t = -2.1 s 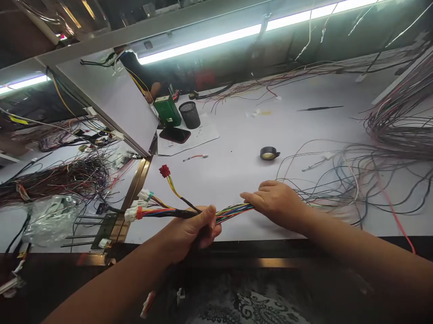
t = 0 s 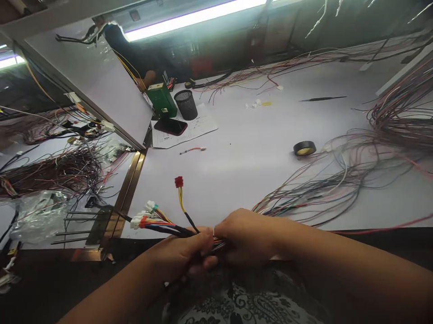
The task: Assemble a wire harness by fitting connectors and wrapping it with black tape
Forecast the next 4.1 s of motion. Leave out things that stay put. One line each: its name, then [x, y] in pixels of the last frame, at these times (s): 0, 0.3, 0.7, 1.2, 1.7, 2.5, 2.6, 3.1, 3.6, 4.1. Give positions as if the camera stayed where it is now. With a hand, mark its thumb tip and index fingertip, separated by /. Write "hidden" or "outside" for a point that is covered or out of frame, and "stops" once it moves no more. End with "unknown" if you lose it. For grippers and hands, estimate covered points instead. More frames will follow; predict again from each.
multicolored wire harness with connectors: [216, 241] [218, 240] [218, 249] [216, 244] [218, 237] [218, 238] [220, 236] [223, 226] [221, 225] [217, 226]
black tape roll: [304, 148] [304, 148] [304, 148] [304, 148] [304, 148] [304, 148] [304, 148] [304, 148] [274, 169] [249, 184]
left hand: [215, 227]/[206, 254] [213, 223]/[209, 247] [220, 244]/[211, 268] [216, 233]/[209, 243] [216, 233]/[208, 243] [212, 246]/[209, 264] [212, 243]/[209, 263] [213, 229]/[206, 246] stops
right hand: [217, 264]/[219, 252] [224, 251]/[219, 256] [226, 268]/[228, 273] [218, 253]/[229, 243] [256, 232]/[254, 217] [223, 240]/[232, 237] [223, 238]/[231, 235] [317, 149]/[296, 144] [278, 180]/[277, 168] [251, 185]/[247, 184]

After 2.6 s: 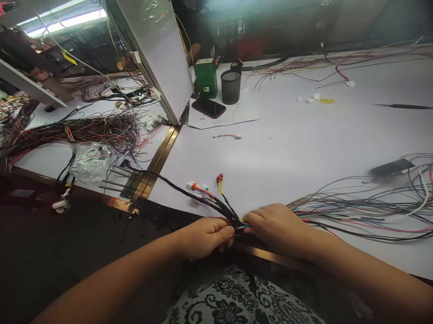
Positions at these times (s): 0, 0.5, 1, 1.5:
multicolored wire harness with connectors: [245, 226] [250, 217] [248, 216] [245, 216]
black tape roll: [390, 169] [390, 169] [333, 174] [292, 184]
left hand: [238, 230]/[231, 247] [242, 217]/[228, 231] stops
right hand: [245, 229]/[254, 228] [398, 165]/[364, 153] [342, 188]/[339, 174] [298, 186]/[292, 182]

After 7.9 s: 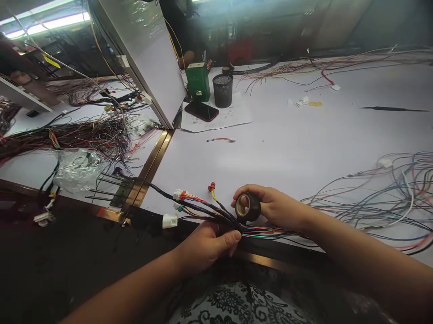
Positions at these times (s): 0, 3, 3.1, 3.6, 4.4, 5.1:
multicolored wire harness with connectors: [246, 230] [243, 229] [235, 225] [236, 219] [242, 212] [237, 216]
black tape roll: [248, 207] hidden [232, 203] [227, 198] [220, 192] [251, 204]
left hand: [243, 233]/[230, 257] [239, 249]/[241, 239] [225, 223]/[227, 219] [240, 230]/[222, 212] [224, 215]/[226, 218] [179, 189]/[188, 204]
right hand: [241, 205]/[236, 203] [215, 208]/[222, 207] [213, 199]/[221, 197] [258, 227]/[252, 239] [218, 191]/[218, 186] [256, 211]/[254, 199]

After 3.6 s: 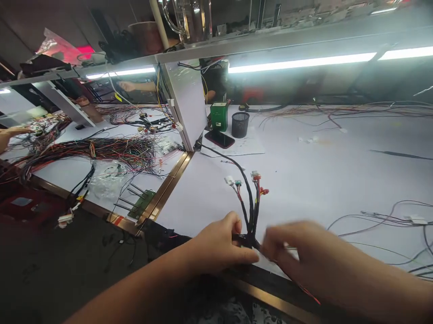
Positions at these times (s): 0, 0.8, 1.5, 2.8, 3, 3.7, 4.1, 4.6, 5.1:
multicolored wire harness with connectors: [254, 243] [258, 238] [254, 241] [276, 255] [265, 246] [260, 229] [270, 253] [266, 240] [261, 240]
black tape roll: [245, 221] [238, 214] [267, 232] hidden hidden [262, 230] [253, 242] [247, 230] [272, 247]
left hand: [259, 256]/[240, 235] [240, 239]/[242, 242] [200, 205]/[204, 221] [271, 252]/[272, 249] [268, 235]/[263, 234] [268, 218]/[264, 222] [270, 243]/[274, 242] [275, 219]/[265, 227] [263, 222]/[259, 224]
right hand: [277, 254]/[272, 265] [236, 212]/[236, 208] [273, 239]/[270, 227] unknown

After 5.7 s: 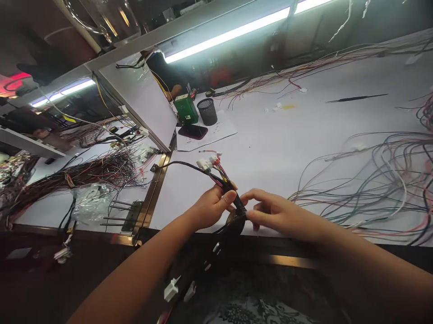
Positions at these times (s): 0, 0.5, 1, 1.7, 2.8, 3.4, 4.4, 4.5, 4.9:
multicolored wire harness with connectors: [244, 214] [245, 227] [250, 223] [244, 217] [258, 245] [246, 215] [227, 220] [227, 220] [231, 231]
black tape roll: [235, 223] [246, 244] [244, 234] [232, 217] [261, 225] [238, 236] [220, 233] [218, 232] [229, 231]
left hand: [238, 193]/[239, 194] [235, 236]/[235, 220] [250, 247]/[253, 237] [244, 231]/[244, 218] [242, 250]/[242, 229] [241, 219]/[237, 212] [223, 226]/[219, 221] [224, 228]/[220, 220] [231, 242]/[226, 230]
right hand: [245, 215]/[239, 205] [248, 226]/[236, 199] [240, 206]/[233, 208] [235, 201]/[235, 195] [251, 209]/[244, 200] [252, 253]/[246, 256] unknown

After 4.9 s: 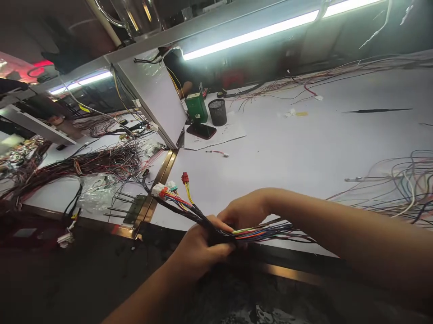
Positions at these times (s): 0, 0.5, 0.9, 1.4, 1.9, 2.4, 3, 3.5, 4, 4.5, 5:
multicolored wire harness with connectors: [235, 236] [229, 219] [230, 224] [245, 214] [255, 235] [252, 224] [269, 238] [269, 237] [260, 240] [275, 225] [272, 234]
black tape roll: [233, 235] [249, 237] [247, 243] [252, 242] [262, 241] [272, 241] [281, 266] [274, 250] [283, 212] [288, 261] [279, 235]
left hand: [234, 247]/[230, 233] [221, 210]/[226, 214] [223, 220]/[220, 218] [258, 221]/[251, 226] [262, 248]/[240, 239] [247, 231]/[255, 218] [270, 248]/[267, 252] [275, 249]/[260, 244] [263, 251]/[261, 238] [279, 232]/[283, 225] [269, 241]/[277, 236]
right hand: [238, 239]/[220, 240] [252, 242]/[245, 248] [256, 227]/[246, 223] [269, 225]/[256, 220] [263, 240]/[240, 230] [275, 240]/[270, 242] [289, 249]/[276, 239] [296, 244]/[313, 257] [284, 223]/[275, 223] [303, 253]/[290, 251] [302, 238]/[309, 246]

